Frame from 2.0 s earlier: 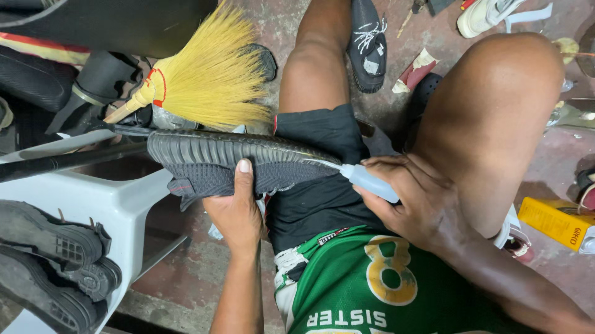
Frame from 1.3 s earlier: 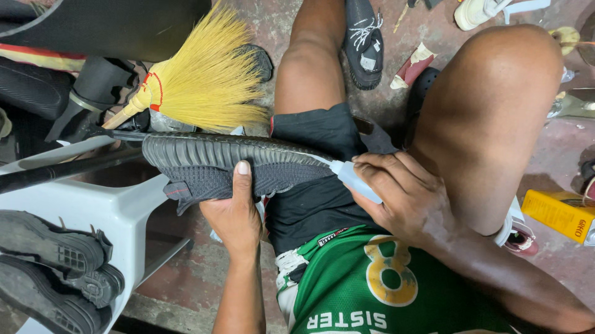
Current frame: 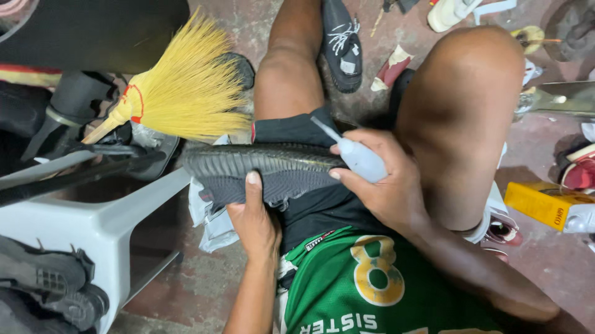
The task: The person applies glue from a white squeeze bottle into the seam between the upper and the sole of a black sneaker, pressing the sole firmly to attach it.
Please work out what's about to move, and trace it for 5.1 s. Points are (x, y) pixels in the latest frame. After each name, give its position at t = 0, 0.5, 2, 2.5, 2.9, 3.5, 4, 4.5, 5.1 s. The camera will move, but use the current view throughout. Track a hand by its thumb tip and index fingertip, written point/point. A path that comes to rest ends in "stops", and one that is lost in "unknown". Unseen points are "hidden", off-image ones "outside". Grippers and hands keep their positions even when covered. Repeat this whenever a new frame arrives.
black knit sneaker with ribbed sole: (260, 171) (259, 166) (272, 170) (276, 163) stops
white glue squeeze bottle: (361, 160) (358, 160) (353, 164) (387, 161) (386, 182) (377, 184) (379, 182) (389, 158) (372, 158)
left hand: (253, 177)/(240, 159) (252, 207)/(239, 200) (297, 164)/(284, 134) (299, 168)/(286, 141) (306, 172)/(294, 145) (307, 170)/(296, 143) (308, 168)/(297, 143) (305, 166)/(294, 141) (306, 167)/(297, 155)
right hand: (335, 171)/(349, 140) (335, 165)/(345, 140) (332, 167)/(337, 142) (371, 172)/(381, 144) (380, 183)/(389, 168) (377, 188)/(375, 172) (379, 187)/(377, 173) (375, 169)/(387, 146) (359, 168)/(365, 145)

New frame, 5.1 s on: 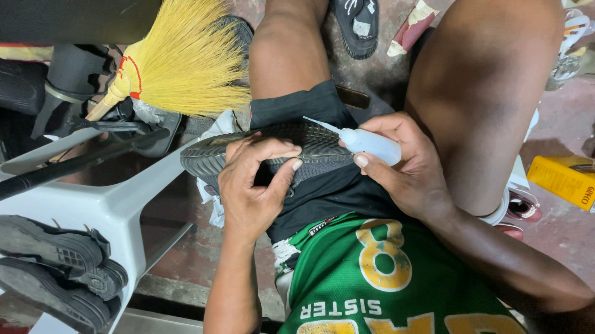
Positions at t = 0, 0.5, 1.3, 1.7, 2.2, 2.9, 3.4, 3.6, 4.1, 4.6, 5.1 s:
white glue squeeze bottle: (371, 147) (370, 144) (365, 150) (363, 152) (366, 151) (391, 176) (369, 186) stops
left hand: (299, 160)/(287, 150) (299, 157)/(286, 149) (304, 166)/(292, 165) (305, 167)/(290, 171) (310, 175)/(290, 168) (304, 178)/(288, 165) (305, 176)/(288, 161) stops
right hand: (357, 158)/(364, 133) (357, 156)/(363, 132) (351, 164)/(354, 138) (351, 163)/(354, 137) (353, 163)/(356, 138) (381, 183)/(392, 159) (370, 194)/(364, 173) (371, 195)/(364, 175) (369, 197)/(365, 179) (369, 200)/(363, 181) (367, 200)/(360, 183)

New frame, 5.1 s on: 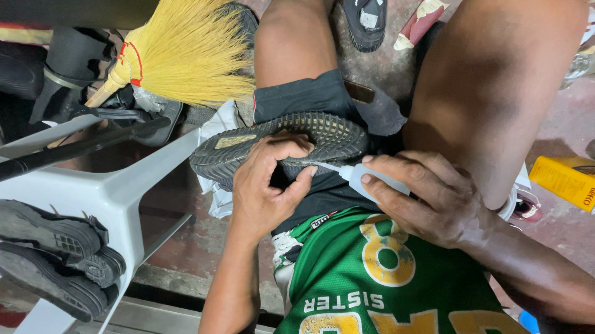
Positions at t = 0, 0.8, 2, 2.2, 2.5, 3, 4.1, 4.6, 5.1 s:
white glue squeeze bottle: (374, 183) (385, 180) (393, 180) (402, 177) (414, 176) (422, 159) (414, 153) (387, 138) (368, 145)
left hand: (313, 167)/(298, 151) (310, 166)/(297, 149) (306, 167)/(292, 151) (304, 167)/(290, 151) (302, 169)/(297, 149) (312, 171)/(306, 160) (310, 174)/(299, 168) (303, 165)/(291, 164) (310, 168)/(298, 170)
right hand: (375, 195)/(369, 177) (384, 189)/(378, 177) (398, 183)/(390, 176) (405, 180)/(401, 172) (412, 179)/(421, 164) (408, 170)/(424, 145) (402, 167)/(415, 143) (390, 146)/(381, 130) (370, 150)/(359, 134)

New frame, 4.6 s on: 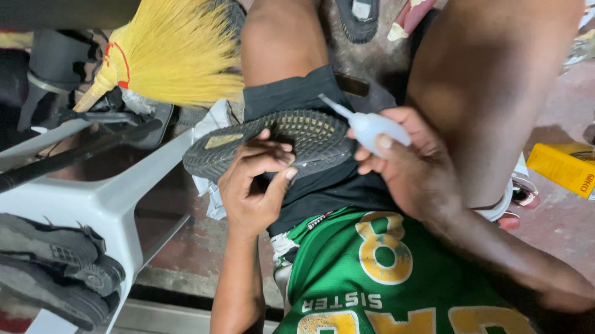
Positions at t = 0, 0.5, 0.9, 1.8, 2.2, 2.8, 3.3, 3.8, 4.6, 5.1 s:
black knit sneaker with ribbed sole: (270, 146) (265, 148) (264, 148) (263, 149) (266, 146) (265, 147) (265, 147) (267, 147) (261, 152) (258, 154)
white glue squeeze bottle: (379, 134) (360, 141) (358, 139) (395, 166) (382, 178) (381, 181) (381, 181) (388, 140) (360, 139) (354, 141)
left hand: (295, 164)/(281, 163) (301, 167)/(288, 170) (298, 164)/(285, 174) (296, 162)/(280, 169) (298, 161)/(281, 163) (296, 162)/(279, 164) (296, 161)/(279, 163) (296, 162)/(281, 164) (307, 163)/(291, 172) (311, 164)/(301, 172)
right hand: (382, 142)/(373, 125) (362, 147)/(351, 130) (357, 146)/(350, 128) (384, 172)/(396, 148) (378, 177)/(385, 165) (378, 179)/(377, 170) (382, 181)/(379, 173) (386, 152)/(384, 129) (363, 145)/(353, 127) (358, 151)/(348, 135)

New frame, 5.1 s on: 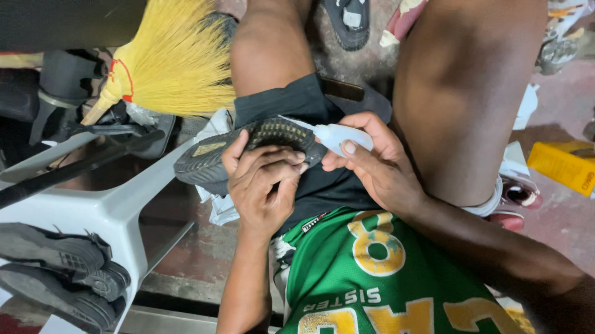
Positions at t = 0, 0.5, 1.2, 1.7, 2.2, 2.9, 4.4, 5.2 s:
black knit sneaker with ribbed sole: (251, 153) (242, 154) (239, 152) (233, 149) (232, 147) (229, 154) (254, 158) (259, 152)
white glue squeeze bottle: (344, 139) (338, 152) (341, 147) (319, 160) (318, 153) (320, 154) (379, 153) (371, 149)
left hand: (303, 162)/(293, 169) (153, 159)/(185, 136) (140, 127)/(179, 114) (144, 121)/(176, 110) (143, 124)/(174, 108) (175, 145)/(166, 118) (155, 159)/(180, 132) (158, 154)/(184, 132)
right hand: (348, 148)/(338, 133) (336, 164)/(333, 145) (317, 162)/(317, 148) (306, 166)/(306, 147) (306, 160)/(303, 139) (305, 163)/(305, 142) (366, 162)/(375, 130) (373, 156)/(373, 140)

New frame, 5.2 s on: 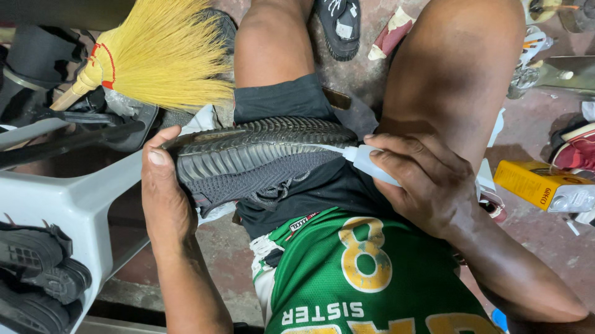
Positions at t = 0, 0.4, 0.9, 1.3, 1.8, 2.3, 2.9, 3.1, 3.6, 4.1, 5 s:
black knit sneaker with ribbed sole: (258, 159) (259, 160) (259, 160) (258, 158) (243, 162) (242, 158) (240, 157) (242, 157) (241, 161) stops
white glue squeeze bottle: (374, 163) (374, 165) (382, 164) (388, 149) (328, 153) (326, 145) (320, 154) (320, 154) (330, 146) (328, 153) (324, 150)
left hand: (152, 154)/(177, 132) (153, 156)/(177, 132) (152, 155)/(177, 133) (161, 157)/(177, 129) (163, 159)/(177, 133) (164, 157)/(179, 134) (167, 155)/(179, 133) (167, 155)/(180, 133) (159, 157)/(176, 131) (167, 145)/(173, 124) (190, 166)/(174, 130)
right hand: (374, 170)/(378, 155) (376, 172)/(377, 158) (384, 169)/(386, 154) (359, 161)/(373, 138) (311, 153)/(314, 128) (310, 146)/(308, 126) (301, 150)/(301, 133) (303, 152)/(303, 134) (312, 151)/(310, 135) (316, 155)/(314, 140) (303, 163)/(307, 142)

